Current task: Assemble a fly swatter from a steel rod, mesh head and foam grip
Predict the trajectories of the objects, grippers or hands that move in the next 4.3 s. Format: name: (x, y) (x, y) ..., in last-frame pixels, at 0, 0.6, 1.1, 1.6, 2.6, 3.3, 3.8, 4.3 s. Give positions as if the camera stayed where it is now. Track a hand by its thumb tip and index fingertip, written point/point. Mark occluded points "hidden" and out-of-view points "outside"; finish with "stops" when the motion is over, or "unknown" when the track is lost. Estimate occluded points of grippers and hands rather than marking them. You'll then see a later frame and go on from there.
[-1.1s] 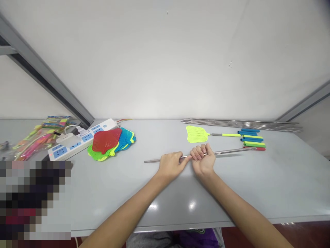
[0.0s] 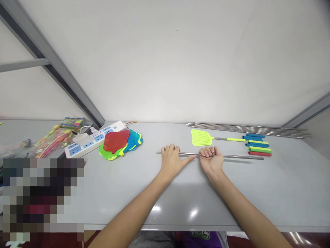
telescopic steel rod: (209, 155) (214, 154) (213, 155) (211, 152) (208, 154) (217, 149) stops
left hand: (193, 157)/(181, 154) (190, 157)/(183, 158) (190, 160)/(188, 161) (192, 164)/(190, 170) (197, 162)/(193, 174) (192, 156)/(197, 171) (195, 161)/(191, 172) (196, 164)/(194, 176)
right hand: (214, 146)/(214, 154) (215, 145)/(215, 152) (217, 145)/(218, 153) (215, 140)/(217, 151) (216, 138)/(217, 149) (223, 134)/(226, 145) (224, 134)/(229, 144) (226, 134)/(227, 144)

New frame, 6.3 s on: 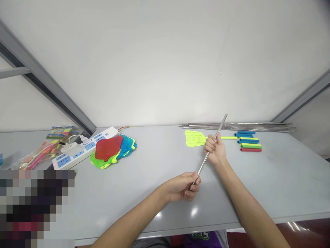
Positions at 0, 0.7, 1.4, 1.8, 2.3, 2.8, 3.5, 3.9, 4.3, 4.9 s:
left hand: (199, 172)/(198, 184) (198, 173)/(197, 186) (198, 175)/(197, 186) (192, 168)/(193, 180) (185, 165)/(183, 172) (187, 165)/(181, 175) (187, 165)/(182, 175) (186, 161)/(183, 172) (186, 159)/(183, 167) (183, 157)/(184, 158)
right hand: (219, 133)/(217, 143) (213, 136)/(210, 146) (210, 136)/(207, 146) (211, 135)/(210, 143) (212, 137)/(213, 148) (209, 139)/(209, 150) (206, 139)/(207, 150) (207, 140)/(209, 150) (212, 140)/(213, 149) (217, 141)/(218, 148)

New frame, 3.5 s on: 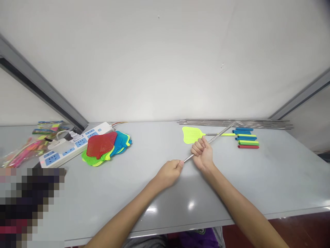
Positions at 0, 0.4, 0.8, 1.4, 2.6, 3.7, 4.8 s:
telescopic steel rod: (203, 148) (206, 147) (210, 147) (212, 148) (212, 149) (214, 146) (213, 144)
left hand: (184, 162)/(178, 173) (183, 159)/(179, 170) (183, 157)/(179, 165) (180, 154)/(181, 155) (184, 158)/(182, 163) (183, 161)/(182, 166) (184, 160)/(183, 167)
right hand: (203, 137)/(204, 148) (205, 137)/(206, 148) (210, 137)/(210, 147) (215, 138)/(216, 145) (212, 141)/(215, 146) (216, 134)/(216, 144) (211, 134)/(213, 145)

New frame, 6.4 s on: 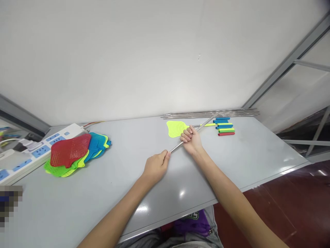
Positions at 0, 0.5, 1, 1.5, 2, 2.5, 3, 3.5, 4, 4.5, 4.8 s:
left hand: (170, 154)/(167, 162) (170, 154)/(168, 164) (171, 155)/(168, 162) (170, 156)/(169, 162) (170, 156)/(169, 159) (171, 156)/(169, 160) (169, 156)/(166, 163) (172, 158)/(168, 169) (174, 158)/(174, 170) (171, 153)/(175, 164) (172, 157)/(170, 160)

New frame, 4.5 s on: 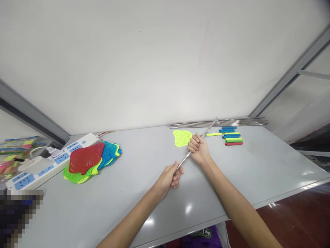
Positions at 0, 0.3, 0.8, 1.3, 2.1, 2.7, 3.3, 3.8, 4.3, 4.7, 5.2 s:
telescopic steel rod: (196, 145) (197, 145) (196, 144) (198, 145) (194, 146) (194, 145) (195, 146) (201, 144) (199, 144) (201, 144) (203, 144)
left hand: (179, 162)/(183, 173) (180, 166)/(178, 170) (173, 167)/(173, 174) (174, 164)/(172, 173) (179, 166)/(177, 180) (178, 163)/(182, 178) (178, 163)/(186, 174) (181, 165)/(181, 175) (180, 168)/(178, 175) (176, 168)/(174, 175) (176, 169)/(175, 176)
right hand: (196, 134)/(199, 142) (199, 133)/(201, 141) (195, 134)/(195, 142) (196, 136)/(196, 146) (192, 139)/(194, 150) (192, 136)/(195, 147) (194, 135)/(196, 145) (200, 133)/(204, 141) (200, 133)/(199, 142) (200, 136)/(199, 146) (198, 138)/(198, 150)

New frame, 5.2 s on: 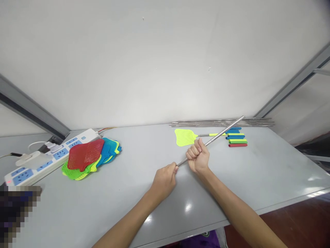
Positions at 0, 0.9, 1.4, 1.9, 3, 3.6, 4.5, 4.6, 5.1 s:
telescopic steel rod: (206, 145) (203, 145) (205, 146) (207, 144) (200, 148) (201, 149) (201, 153) (201, 153) (198, 149)
left hand: (177, 169)/(175, 177) (180, 166)/(181, 166) (171, 158)/(175, 160) (172, 157)/(175, 155) (181, 165)/(182, 168) (178, 166)/(176, 173) (177, 169)/(175, 176) (177, 169)/(175, 176) (180, 169)/(177, 171)
right hand: (201, 138)/(200, 152) (200, 137)/(201, 147) (203, 136)/(204, 145) (203, 137)/(204, 145) (198, 140)/(199, 148) (195, 141)/(198, 150) (194, 147)/(194, 159) (194, 147)/(194, 158) (194, 143)/(195, 152)

